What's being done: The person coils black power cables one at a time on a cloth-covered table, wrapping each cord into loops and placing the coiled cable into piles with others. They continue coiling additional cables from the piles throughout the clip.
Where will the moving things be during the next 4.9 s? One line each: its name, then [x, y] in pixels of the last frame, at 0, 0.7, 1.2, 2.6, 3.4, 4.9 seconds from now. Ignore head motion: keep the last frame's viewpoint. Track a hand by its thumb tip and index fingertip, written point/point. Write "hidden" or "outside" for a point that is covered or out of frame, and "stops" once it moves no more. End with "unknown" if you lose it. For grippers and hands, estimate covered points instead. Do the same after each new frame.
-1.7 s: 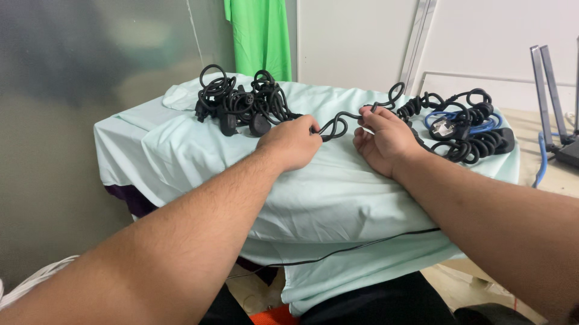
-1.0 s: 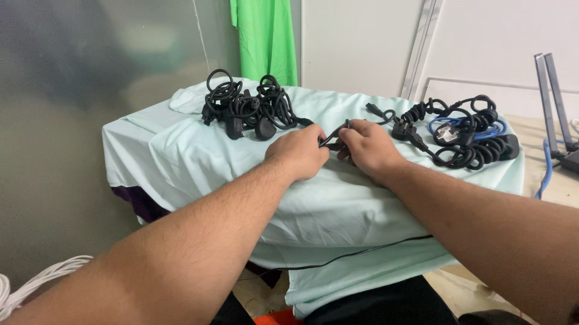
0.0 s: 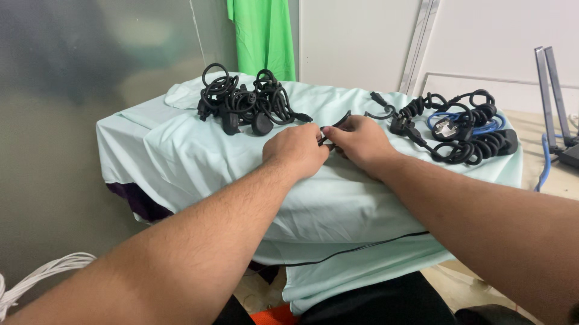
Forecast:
black power cable with three-pin plug: [333, 132] [342, 133] [334, 133] [333, 133] [343, 138] [347, 137]
right hand: [327, 130]/[336, 138] [373, 113]/[364, 115] [339, 126]/[341, 127] [339, 132]/[337, 127] [357, 119]/[368, 114] [362, 118]/[361, 114]

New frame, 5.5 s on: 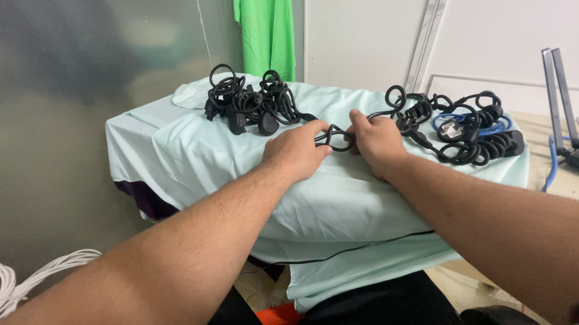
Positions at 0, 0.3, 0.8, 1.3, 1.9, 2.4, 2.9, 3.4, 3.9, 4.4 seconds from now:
black power cable with three-pin plug: [338, 136] [336, 135] [327, 141] [335, 125] [341, 114] [342, 119] [324, 121] [322, 108] [313, 134] [316, 138]
left hand: [330, 151]/[325, 133] [324, 151]/[328, 131] [312, 152]/[321, 149] [315, 134]/[316, 129] [326, 122]/[332, 133] [335, 135]/[333, 134] [321, 136]/[324, 145] [316, 121]/[312, 133] [312, 108]/[322, 132] [313, 105]/[318, 125]
right hand: [353, 113]/[351, 135] [359, 111]/[359, 135] [327, 131]/[338, 138] [366, 116]/[363, 122] [352, 137]/[350, 98] [342, 134]/[344, 134] [354, 122]/[359, 117] [336, 145]/[340, 143] [325, 111]/[331, 111] [330, 111]/[324, 130]

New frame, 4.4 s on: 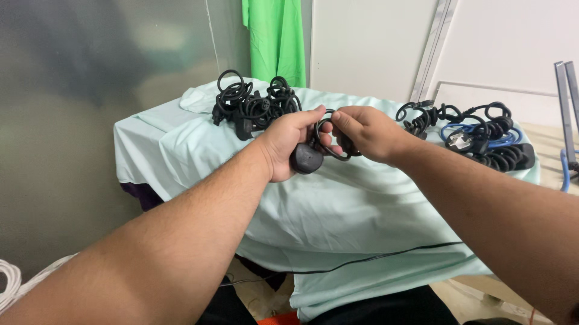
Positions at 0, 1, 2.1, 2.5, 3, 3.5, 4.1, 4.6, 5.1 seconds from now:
black power cable with three-pin plug: [322, 143] [305, 130] [318, 163] [314, 165] [314, 164] [303, 138] [307, 144] [317, 156] [314, 157]
left hand: [320, 110]/[325, 130] [303, 97]/[311, 105] [328, 148]/[324, 155] [333, 145]/[332, 155] [333, 147]/[332, 156] [296, 110]/[297, 123] [307, 104]/[317, 117] [322, 126]/[321, 141] [324, 127]/[324, 142]
right hand: [337, 116]/[331, 135] [341, 150]/[322, 147] [332, 157]/[323, 148] [331, 159]/[323, 142] [336, 160]/[329, 151] [365, 130]/[361, 130] [336, 147]/[313, 134] [326, 140]/[320, 129] [334, 138]/[328, 138]

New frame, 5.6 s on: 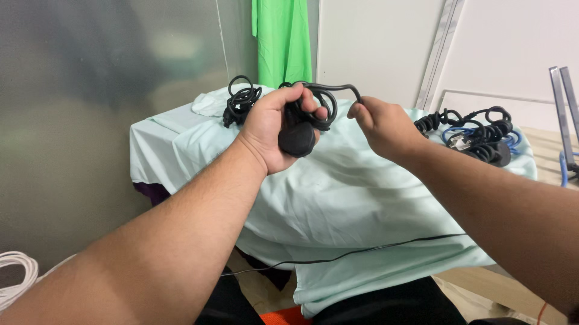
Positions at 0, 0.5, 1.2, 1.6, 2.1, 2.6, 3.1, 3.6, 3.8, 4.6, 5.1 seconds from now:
black power cable with three-pin plug: [308, 116] [306, 140] [316, 157] [317, 157] [305, 137] [304, 134] [305, 151] [321, 160] [324, 155] [307, 147] [318, 164]
left hand: [300, 83]/[302, 99] [307, 105]/[312, 112] [322, 128]/[329, 144] [324, 130]/[317, 148] [302, 111]/[301, 121] [298, 97]/[309, 105] [309, 124]/[311, 137] [326, 134]/[322, 152] [328, 132]/[325, 146] [311, 115]/[317, 116] [319, 140]/[327, 156]
right hand: [356, 108]/[353, 116] [334, 156]/[338, 156] [331, 143]/[342, 123] [333, 132]/[324, 137] [359, 106]/[348, 111] [331, 145]/[332, 145] [326, 145]/[329, 123] [329, 132]/[325, 142] [335, 121]/[331, 134] [334, 183]/[328, 177] [328, 141]/[325, 137]

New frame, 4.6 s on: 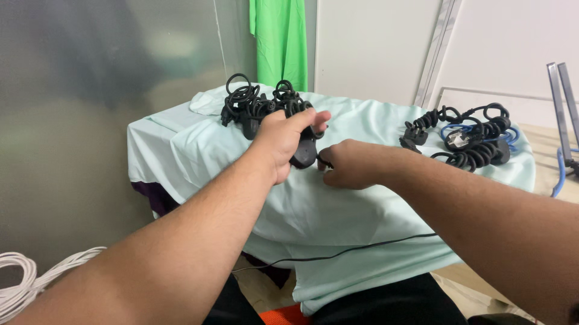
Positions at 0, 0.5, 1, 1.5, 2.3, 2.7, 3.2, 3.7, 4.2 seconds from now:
black power cable with three-pin plug: [307, 144] [317, 161] [327, 155] [326, 159] [318, 155] [320, 160] [323, 165] [325, 162] [328, 156]
left hand: [310, 112]/[316, 114] [319, 138]/[327, 153] [319, 113]/[335, 150] [319, 142]/[323, 152] [311, 142]/[314, 151] [321, 153]/[321, 157] [326, 154]/[320, 157] [334, 153]/[326, 159] [334, 145]/[333, 147]
right hand: [334, 180]/[328, 174] [327, 138]/[324, 134] [343, 114]/[347, 119] [334, 117]/[342, 113] [335, 150]/[324, 141] [329, 146]/[328, 128] [333, 140]/[314, 124] [339, 126]/[338, 118] [342, 130]/[327, 130]

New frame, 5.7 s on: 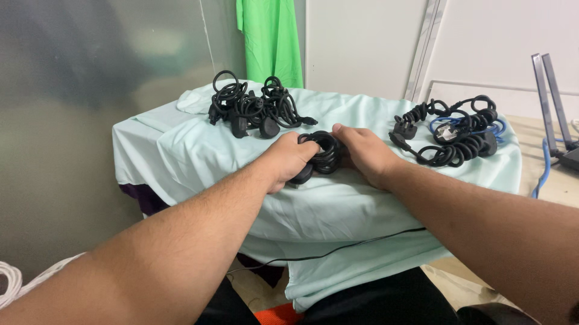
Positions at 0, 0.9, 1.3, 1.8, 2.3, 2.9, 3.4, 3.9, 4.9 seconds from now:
left hand: [318, 148]/[317, 152] [323, 143]/[321, 149] [322, 141]/[323, 146] [324, 142]/[325, 147] [322, 144]/[321, 145] [318, 139]/[308, 138] [323, 137]/[313, 139] [326, 133]/[317, 124] [322, 161]/[330, 133]
right hand: [337, 129]/[323, 142] [337, 144]/[328, 136] [338, 147]/[325, 137] [341, 147]/[331, 136] [340, 149]/[329, 138] [336, 141]/[333, 134] [324, 154]/[330, 148] [335, 149]/[346, 151] [319, 152]/[323, 159]

